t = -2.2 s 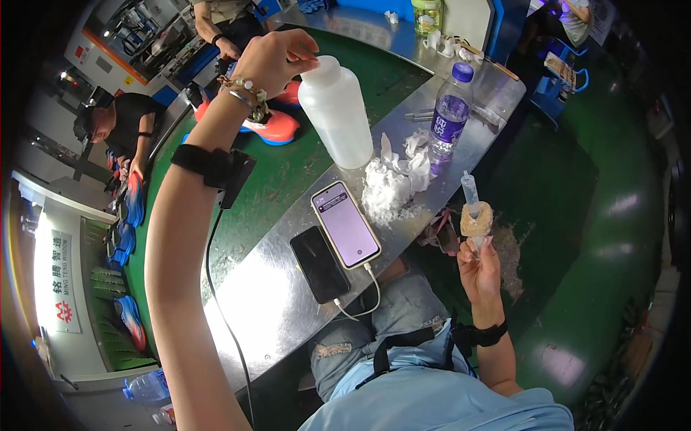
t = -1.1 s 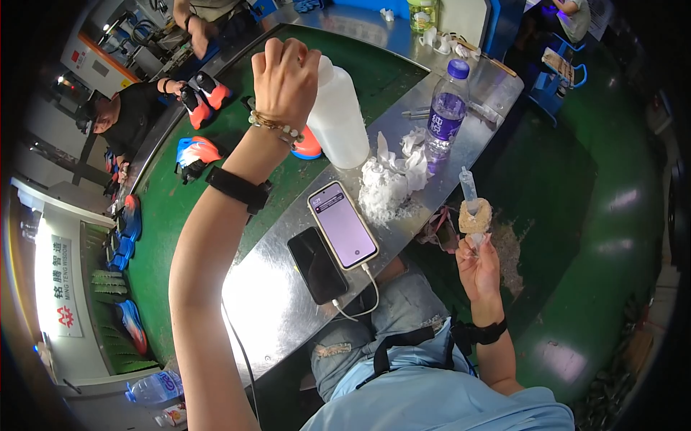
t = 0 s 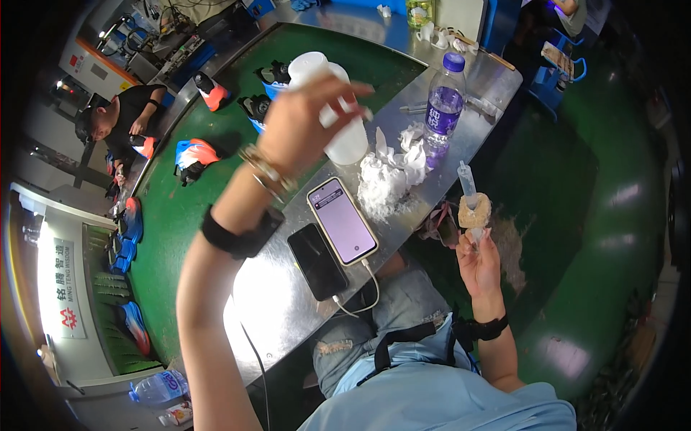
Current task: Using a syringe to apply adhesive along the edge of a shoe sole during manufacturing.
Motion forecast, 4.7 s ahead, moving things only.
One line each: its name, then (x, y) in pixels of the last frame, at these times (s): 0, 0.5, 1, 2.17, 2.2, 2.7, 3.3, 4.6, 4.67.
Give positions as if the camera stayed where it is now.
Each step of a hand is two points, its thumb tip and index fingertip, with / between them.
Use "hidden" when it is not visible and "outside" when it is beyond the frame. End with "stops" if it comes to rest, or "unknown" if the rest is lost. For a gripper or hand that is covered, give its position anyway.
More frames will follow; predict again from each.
syringe with tape-wrapped collar: (473, 207) (481, 206) (459, 211) (449, 208) (448, 206) (428, 203) (415, 214) (417, 241) (416, 241)
crumpled white tissue: (383, 148) (383, 148) (383, 148) (382, 136) (382, 135) (395, 160) (400, 169) (348, 149) (349, 148)
left hand: (353, 114)/(364, 93) (375, 178)/(374, 170) (357, 194)/(365, 182) (382, 147)/(375, 145) (382, 148)/(376, 145) (383, 156)/(383, 157) (386, 176)/(384, 168) (326, 168)/(312, 166) (327, 166)/(312, 165)
right hand: (488, 231)/(474, 227) (496, 231)/(481, 225) (480, 238)/(464, 227) (446, 231)/(445, 216) (446, 229)/(443, 214) (432, 220)/(428, 206) (422, 232)/(417, 215) (420, 257)/(418, 245) (418, 258)/(416, 245)

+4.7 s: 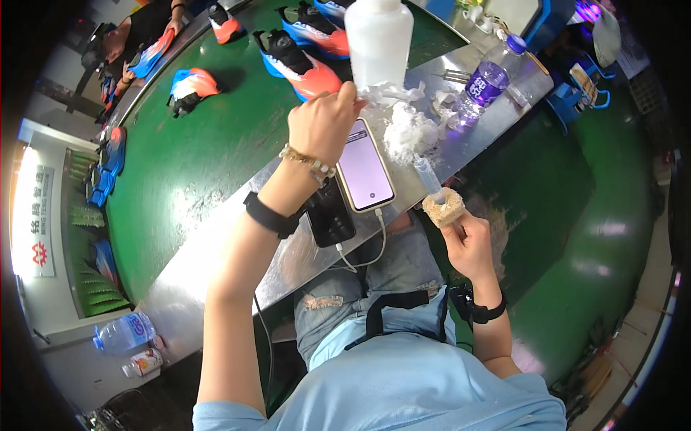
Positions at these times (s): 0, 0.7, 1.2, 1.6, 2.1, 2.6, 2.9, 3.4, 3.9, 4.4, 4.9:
syringe with tape-wrapped collar: (441, 203) (441, 208) (394, 240) (315, 277) (362, 247) (352, 240) (354, 241) (306, 275) (307, 283) (308, 280) (311, 277)
crumpled white tissue: (385, 95) (421, 92) stops
yellow needle tip: hidden hidden hidden (298, 205) (298, 205) (280, 228) (269, 242) (252, 265) (247, 272) (234, 273) (246, 267)
left hand: (361, 105)/(346, 101) (385, 97)/(371, 91) (346, 225)/(342, 194) (267, 270)/(256, 262) (298, 224)/(295, 206) (302, 219)/(302, 212) (290, 229)/(291, 221) (244, 264)/(253, 263) (239, 266)/(247, 261) (226, 265)/(239, 265) (242, 259)/(246, 258)
right hand: (440, 220)/(439, 207) (442, 224)/(441, 213) (402, 256)/(394, 240) (335, 288)/(327, 275) (374, 261)/(370, 247) (368, 256)/(366, 239) (366, 259)/(363, 241) (322, 290)/(316, 276) (324, 298)/(313, 283) (324, 296)/(312, 281) (328, 292)/(316, 276)

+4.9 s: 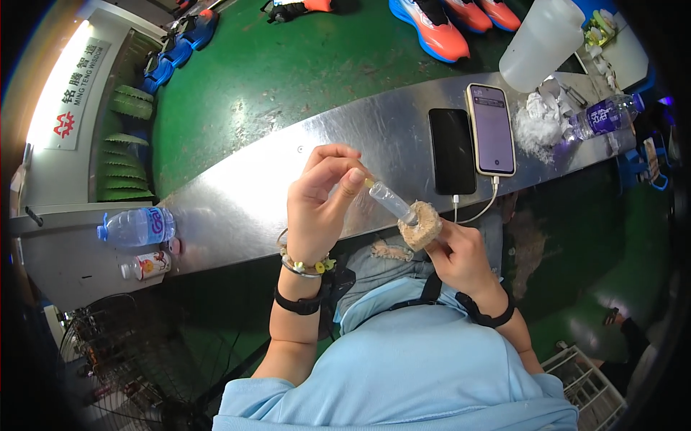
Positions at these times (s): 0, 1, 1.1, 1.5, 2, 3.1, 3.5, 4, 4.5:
syringe with tape-wrapped collar: (415, 221) (447, 199) (447, 200) (440, 228) (447, 249) (463, 196) (468, 202) (471, 200) (523, 171)
yellow needle tip: (369, 182) (407, 145) (409, 146) (410, 153) hidden (501, 148) (512, 161) (517, 153) (532, 108)
left hand: (361, 171)/(362, 173) (389, 126)/(401, 133) (393, 127)/(404, 134) (405, 139)/(414, 154) (430, 152)/(430, 176) (484, 190)/(490, 146) (496, 199)/(504, 153) (494, 192)/(501, 146) (459, 102)/(454, 89)
right hand: (425, 243)/(422, 222) (447, 213)/(457, 202) (448, 214)/(458, 200) (434, 258)/(425, 248) (439, 274)/(421, 260) (422, 213)/(403, 214) (431, 220)/(418, 227) (433, 226)/(423, 236) (498, 223)/(516, 182)

